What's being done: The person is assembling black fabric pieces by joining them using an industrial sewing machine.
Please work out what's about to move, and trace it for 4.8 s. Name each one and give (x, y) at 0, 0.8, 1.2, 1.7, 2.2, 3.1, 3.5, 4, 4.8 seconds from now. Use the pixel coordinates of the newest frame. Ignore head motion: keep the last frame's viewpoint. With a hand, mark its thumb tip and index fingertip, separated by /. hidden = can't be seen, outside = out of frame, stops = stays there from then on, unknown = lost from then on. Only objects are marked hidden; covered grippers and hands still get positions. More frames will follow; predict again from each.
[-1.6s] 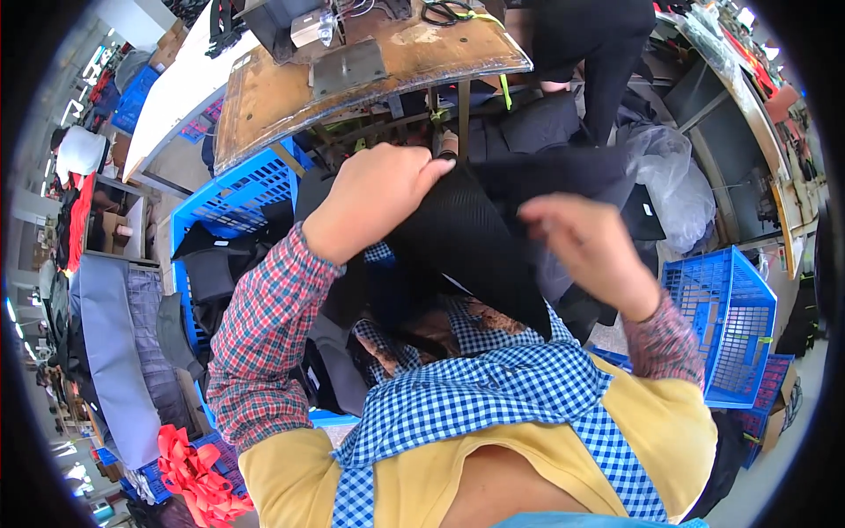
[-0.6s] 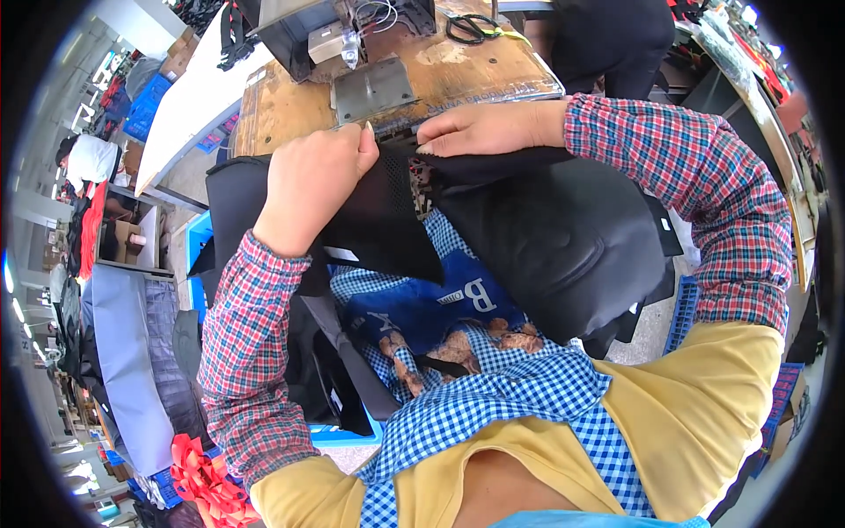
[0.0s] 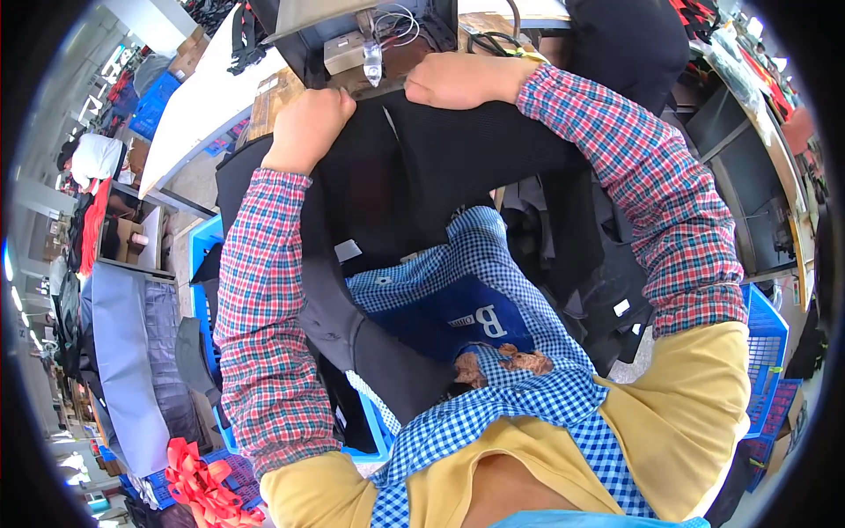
black fabric panel with mesh lining: (499, 156) (488, 138) (498, 110) (595, 333) hidden hidden hidden hidden hidden
black fabric panel with mesh lining: (350, 218) (352, 209) (343, 197) (312, 323) (280, 450) (320, 471) (322, 452) (338, 430) (263, 383)
left hand: (347, 94)/(329, 111) (342, 72)/(327, 86) (300, 74)/(290, 86) (247, 188)/(238, 220) (356, 453)/(356, 460) (409, 402)/(403, 399) (405, 387)/(398, 385) (403, 414)/(396, 411) (341, 315)/(295, 308)
right hand: (409, 95)/(428, 93) (405, 70)/(420, 72) (433, 45)/(444, 47) (442, 258)/(412, 166) (370, 376)/(288, 388) (413, 399)/(334, 434) (416, 386)/(338, 420) (413, 363)/(336, 388) (224, 342)/(200, 338)

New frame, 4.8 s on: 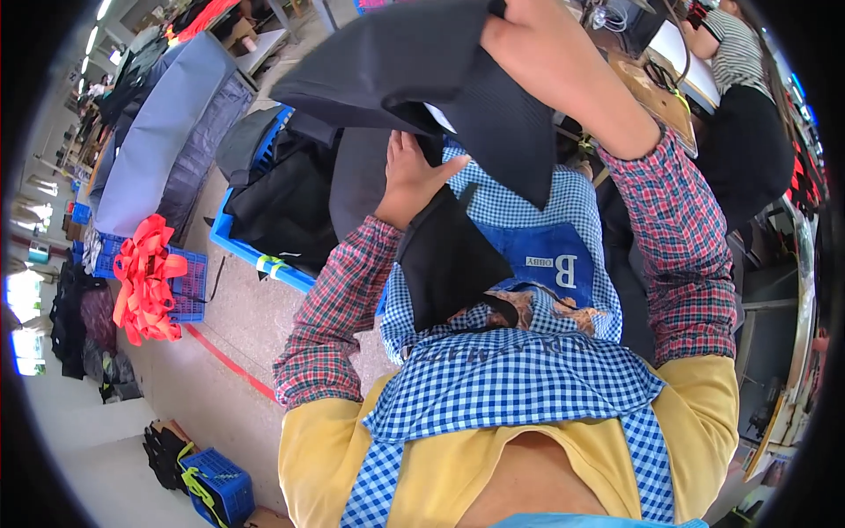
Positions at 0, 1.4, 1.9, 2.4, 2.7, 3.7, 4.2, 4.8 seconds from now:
black fabric panel with mesh lining: (436, 82) (516, 189) (641, 180) (640, 138) (638, 128) (645, 116) (657, 115) hidden
black fabric panel with mesh lining: (429, 244) (375, 217) (487, 132) (522, 97) (528, 90) (530, 81) (519, 67) (539, 112)
left hand: (453, 155)/(417, 122) (379, 123)/(375, 123) (530, 49)/(518, 52) (560, 34)/(549, 37) (564, 33)/(552, 31) (564, 19)/(558, 22) outside (557, 50)/(551, 52)
right hand: (472, 15)/(437, 4) (426, 111)/(413, 90) (617, 78)/(616, 87) (628, 60)/(635, 76) (628, 53)/(633, 70) (628, 43)/(628, 53) (654, 56)/(651, 59) (597, 69)/(594, 64)

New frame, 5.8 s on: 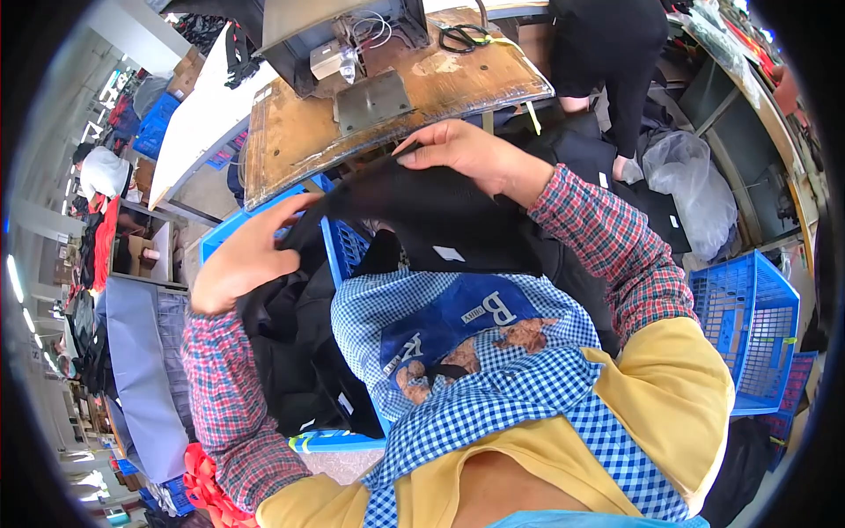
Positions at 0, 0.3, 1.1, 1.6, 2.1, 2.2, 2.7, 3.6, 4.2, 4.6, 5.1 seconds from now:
black fabric panel with mesh lining: (416, 218) (433, 210) (483, 155) (464, 121) (462, 124) (463, 124) (461, 127) (613, 178) hidden hidden hidden
left hand: (296, 258)/(318, 206) (237, 248)/(238, 232) (416, 125)/(411, 114) (405, 117)/(400, 109) (405, 124)/(398, 113) (405, 126)/(399, 115) (404, 130)/(399, 117) (337, 322)/(326, 314) (281, 339)/(280, 340) (310, 366)/(305, 358) (368, 368)/(366, 364)
right hand: (406, 162)/(392, 162) (434, 135)/(426, 142) (413, 62)/(416, 67) (376, 59)/(383, 57) (374, 66)/(382, 65) (374, 67)/(382, 65) (373, 69)/(384, 68) (604, 94)/(602, 94) (524, 167)/(520, 163) (523, 172)/(518, 170) (474, 194)/(471, 191)

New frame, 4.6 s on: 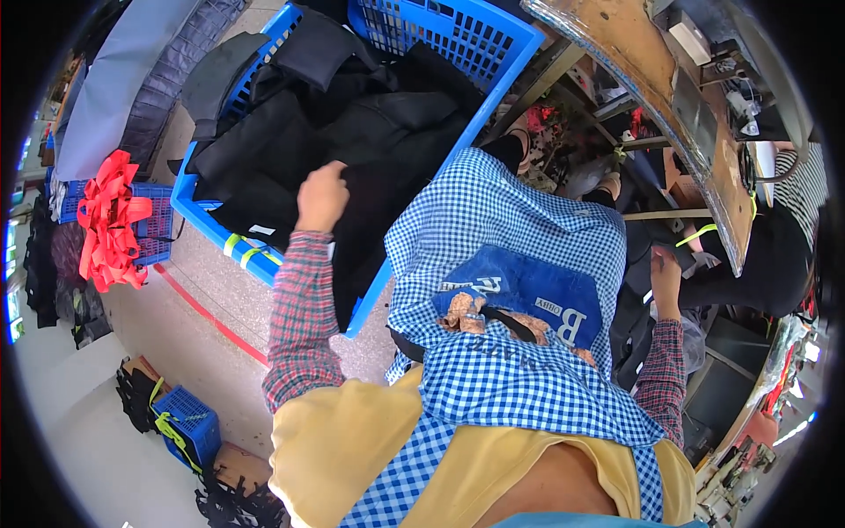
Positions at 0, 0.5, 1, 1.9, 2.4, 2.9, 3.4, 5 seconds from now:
black fabric panel with mesh lining: (376, 172) (376, 172) (362, 197) (563, 264) (635, 311) (630, 188) (628, 153) (713, 257)
left hand: (340, 182)/(342, 169) (384, 232)/(383, 223) (343, 220)/(327, 234) (482, 289)/(478, 272) (633, 197)/(638, 164) (693, 94)/(677, 81) (701, 82)/(689, 72) (719, 212)/(715, 194)
right hand: (657, 255)/(655, 248) (630, 229)/(628, 222) (640, 272)/(638, 269) (652, 181)/(623, 181) (630, 219)/(622, 187) (683, 129)/(666, 111) (695, 109)/(682, 94) (744, 159)/(738, 157)

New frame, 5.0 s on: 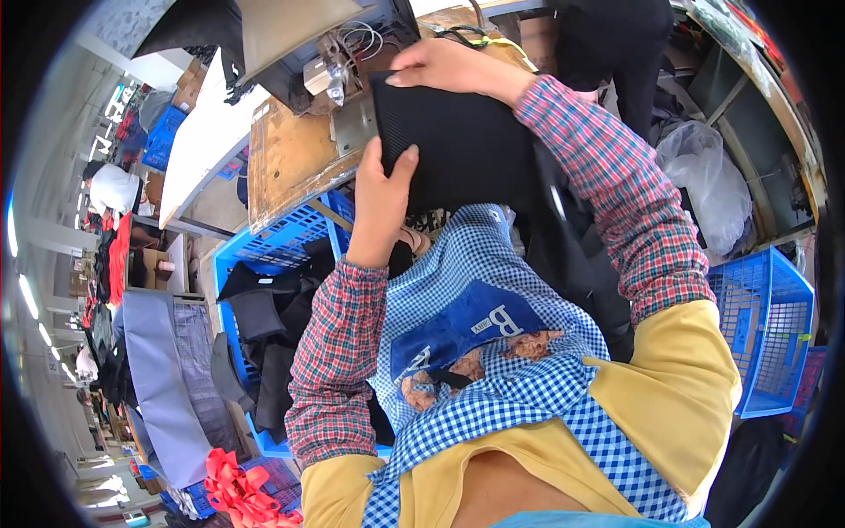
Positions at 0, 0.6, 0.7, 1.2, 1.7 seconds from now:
black fabric panel with mesh lining: (482, 158) (454, 139) (455, 140) (466, 159) (621, 161)
left hand: (417, 151)/(413, 140) (385, 133)/(383, 125) (387, 135)/(383, 127) (402, 176)/(399, 163) (308, 381)/(305, 377)
right hand: (393, 84)/(403, 82) (360, 81)/(353, 76) (359, 83)/(353, 78) (381, 103)/(375, 97) (618, 96)/(614, 81)

